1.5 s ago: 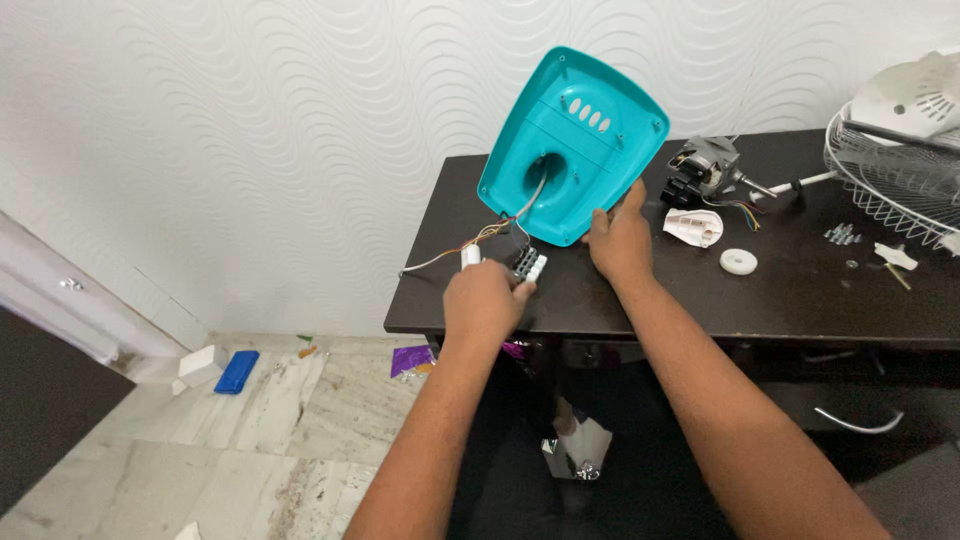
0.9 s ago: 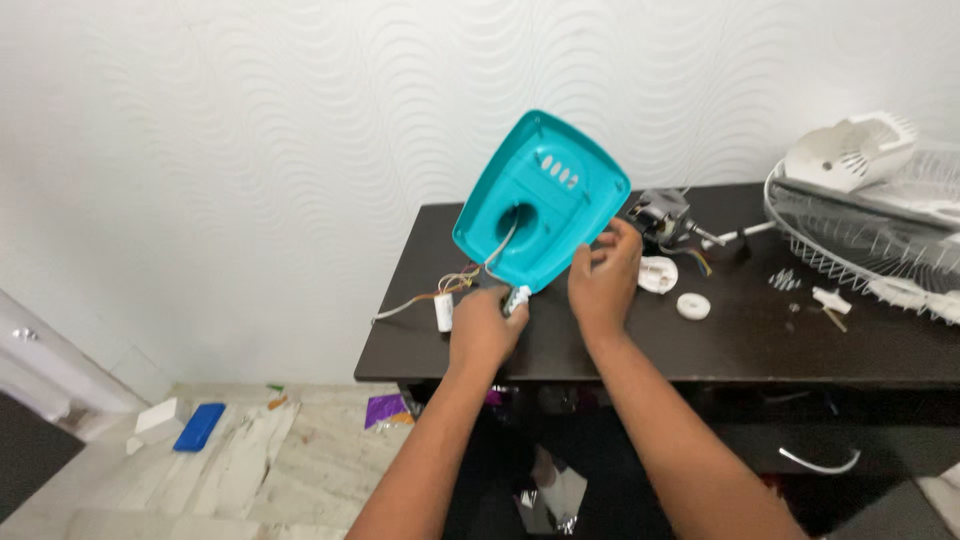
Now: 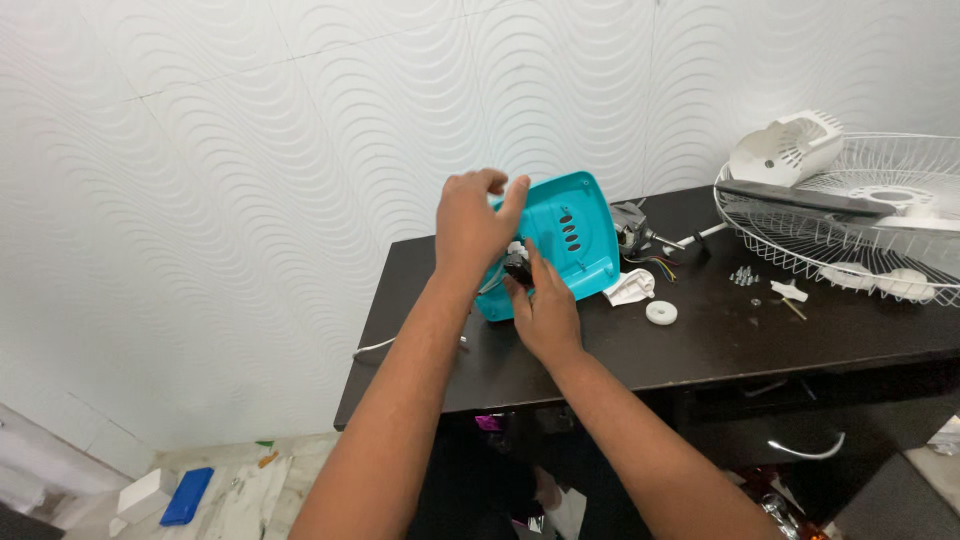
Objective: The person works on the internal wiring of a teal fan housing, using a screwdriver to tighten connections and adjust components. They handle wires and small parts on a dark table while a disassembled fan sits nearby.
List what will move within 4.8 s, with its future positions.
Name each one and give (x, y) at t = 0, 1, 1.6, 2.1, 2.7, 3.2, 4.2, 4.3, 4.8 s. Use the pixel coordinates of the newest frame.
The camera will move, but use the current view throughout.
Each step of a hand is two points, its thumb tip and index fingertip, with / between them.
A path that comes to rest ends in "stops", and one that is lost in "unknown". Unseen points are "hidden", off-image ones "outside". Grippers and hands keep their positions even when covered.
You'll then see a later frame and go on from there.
teal fan base housing: (552, 243) (488, 257) (475, 263) (493, 272) (496, 281) (487, 285) (482, 300) (483, 304) (487, 315)
black push-button switch with wires and capacitor: (518, 266) (534, 246) (512, 256) (490, 265) (484, 247) (478, 251) (476, 264) (478, 268) (480, 279)
left hand: (523, 182)/(500, 190) (433, 258)/(432, 256) (445, 300)/(440, 285) (456, 309)/(455, 287) (463, 314)/(458, 297) (450, 333)/(449, 303) (454, 274)/(438, 266) (456, 278)/(439, 269) (455, 287)/(442, 278)
right hand: (510, 279)/(530, 239) (525, 265)/(550, 239) (515, 275)/(524, 248) (501, 276)/(495, 251) (499, 256)/(480, 225) (484, 267)/(555, 179) (501, 268)/(522, 259) (501, 271)/(523, 261) (499, 280)/(536, 250)

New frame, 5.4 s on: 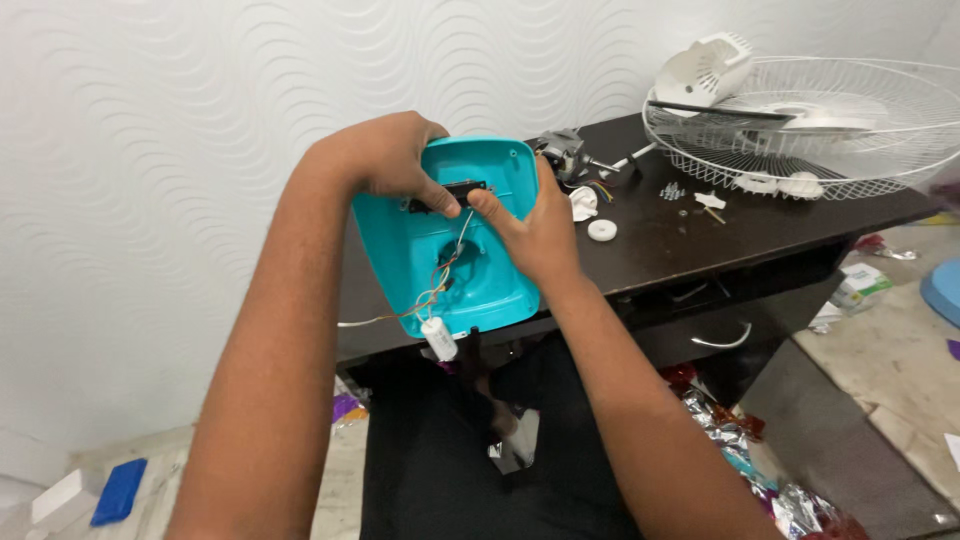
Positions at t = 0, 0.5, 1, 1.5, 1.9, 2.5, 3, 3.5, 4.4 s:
teal fan base housing: (453, 240) (459, 230) (443, 220) (451, 216) (441, 220) stops
black push-button switch with wires and capacitor: (446, 197) (443, 195) (429, 181) (440, 176) (426, 182) (421, 180) (426, 182) stops
small silver screw: hidden hidden hidden hidden hidden (593, 166) (461, 171) stops
left hand: (441, 224)/(438, 172) (441, 217)/(420, 156) (427, 201)/(427, 159) (436, 194)/(439, 160) (424, 197)/(430, 164) (422, 197)/(426, 158) (427, 200)/(426, 161) (429, 202)/(429, 162) (428, 205)/(436, 159)
right hand: (468, 194)/(502, 166) (688, 189)/(692, 191) (676, 203)/(676, 194) (663, 208)/(666, 195) (664, 202)/(671, 198) (598, 168)/(600, 163) (466, 171)/(470, 166) (465, 182)/(473, 178) (464, 182)/(471, 175)

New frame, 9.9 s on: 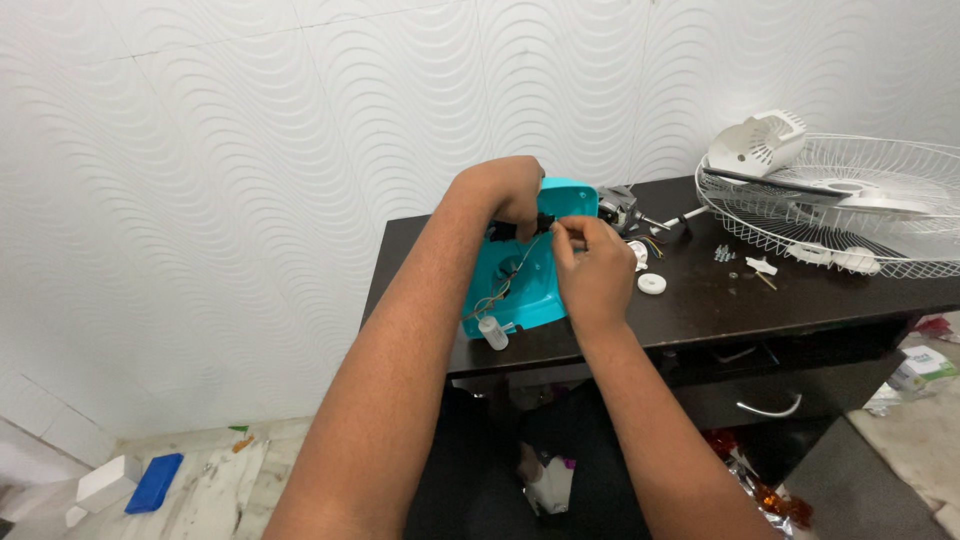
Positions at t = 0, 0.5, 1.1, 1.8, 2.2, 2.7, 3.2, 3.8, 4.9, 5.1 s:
right hand: (556, 226)/(562, 225) (560, 219)/(567, 239) (559, 230)/(568, 223) (565, 224)/(570, 228) (557, 227)/(564, 225) (562, 222)/(571, 231) (560, 225)/(570, 237) (560, 217)/(548, 248) (738, 272)/(738, 257) (728, 274)/(730, 260)

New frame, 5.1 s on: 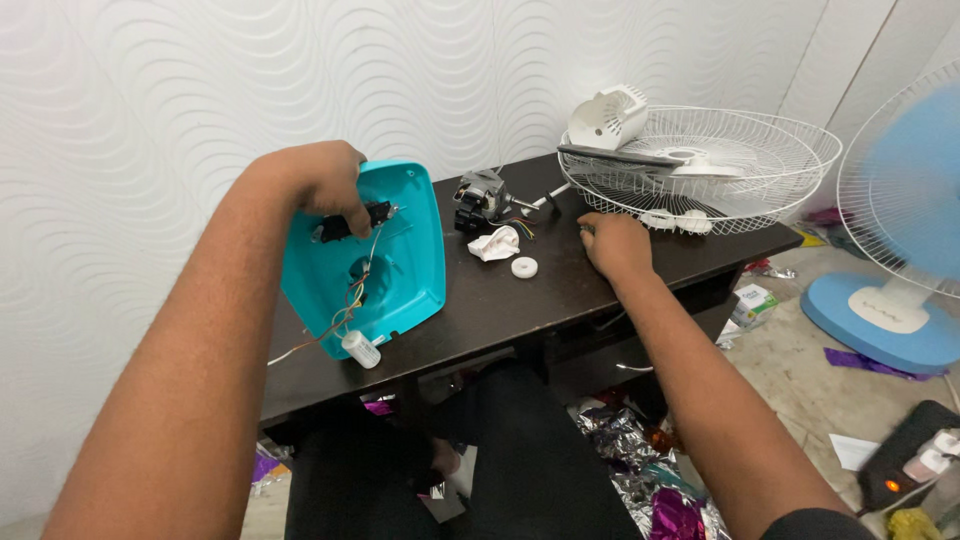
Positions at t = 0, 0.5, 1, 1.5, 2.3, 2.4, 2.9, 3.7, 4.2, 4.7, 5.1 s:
teal fan base housing: (366, 258) (367, 254) (369, 259) (346, 257) (332, 253) (334, 256) (332, 250) (336, 247) stops
black push-button switch with wires and capacitor: (354, 222) (356, 219) (355, 223) (325, 234) (299, 283) (299, 284) (298, 275) (304, 272) stops
small silver screw: (396, 208) (396, 206) (395, 209) (363, 209) (282, 252) (283, 256) (281, 248) (289, 245) stops
small silver screw: hidden hidden hidden hidden (343, 283) (309, 293) (314, 307) stops
left hand: (354, 242)/(355, 193) (356, 241)/(355, 182) (358, 242)/(354, 197) (332, 252)/(326, 193) (297, 278)/(279, 265) (297, 280)/(280, 266) (296, 285)/(292, 278) (308, 291)/(303, 286) stops
right hand: (582, 235)/(583, 222) (583, 232)/(582, 222) (574, 228)/(576, 223) (577, 213)/(590, 212) (351, 292)/(350, 281) (317, 299)/(314, 288) (322, 311)/(320, 303) (326, 313)/(327, 303) (321, 315)/(327, 307) (321, 312)/(334, 312) (322, 316)/(326, 303)

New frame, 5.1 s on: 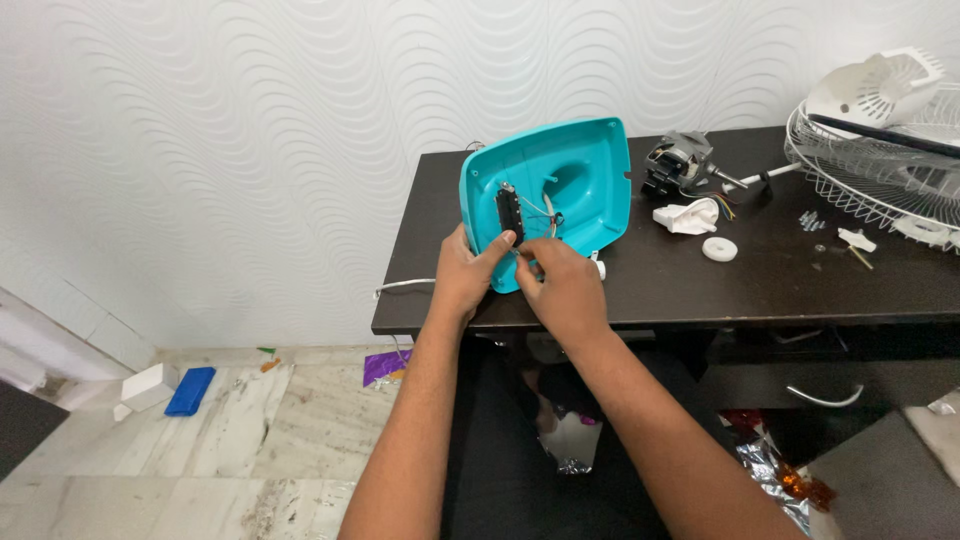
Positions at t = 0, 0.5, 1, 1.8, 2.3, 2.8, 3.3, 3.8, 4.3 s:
teal fan base housing: (546, 198) (547, 201) (547, 199) (547, 204) (548, 205) (537, 202) (543, 208) (543, 206) (504, 182)
black push-button switch with wires and capacitor: (510, 216) (513, 217) (509, 217) (512, 222) (514, 221) (505, 218) (514, 225) (511, 220) (471, 210)
small silver screw: (506, 185) (508, 186) (501, 186) (506, 190) (507, 187) (498, 187) (506, 191) (503, 187) (453, 182)
small silver screw: (516, 251) (520, 252) (519, 251) (520, 254) (522, 255) (513, 252) (524, 262) (519, 257) (494, 245)
left hand: (510, 235)/(504, 230) (513, 235)/(507, 226) (515, 235)/(506, 223) (515, 235)/(506, 224) (516, 235)/(506, 224) (509, 238)/(495, 225) (514, 242)/(500, 225) (513, 237)/(496, 210) (479, 224)/(459, 204)
right hand: (517, 260)/(523, 248) (527, 230)/(536, 221) (504, 187)/(514, 183) (508, 191)/(515, 187) (514, 193)/(522, 182) (766, 247)/(744, 247) (949, 293)/(953, 290) (764, 348)/(780, 316) (612, 290)/(614, 282)

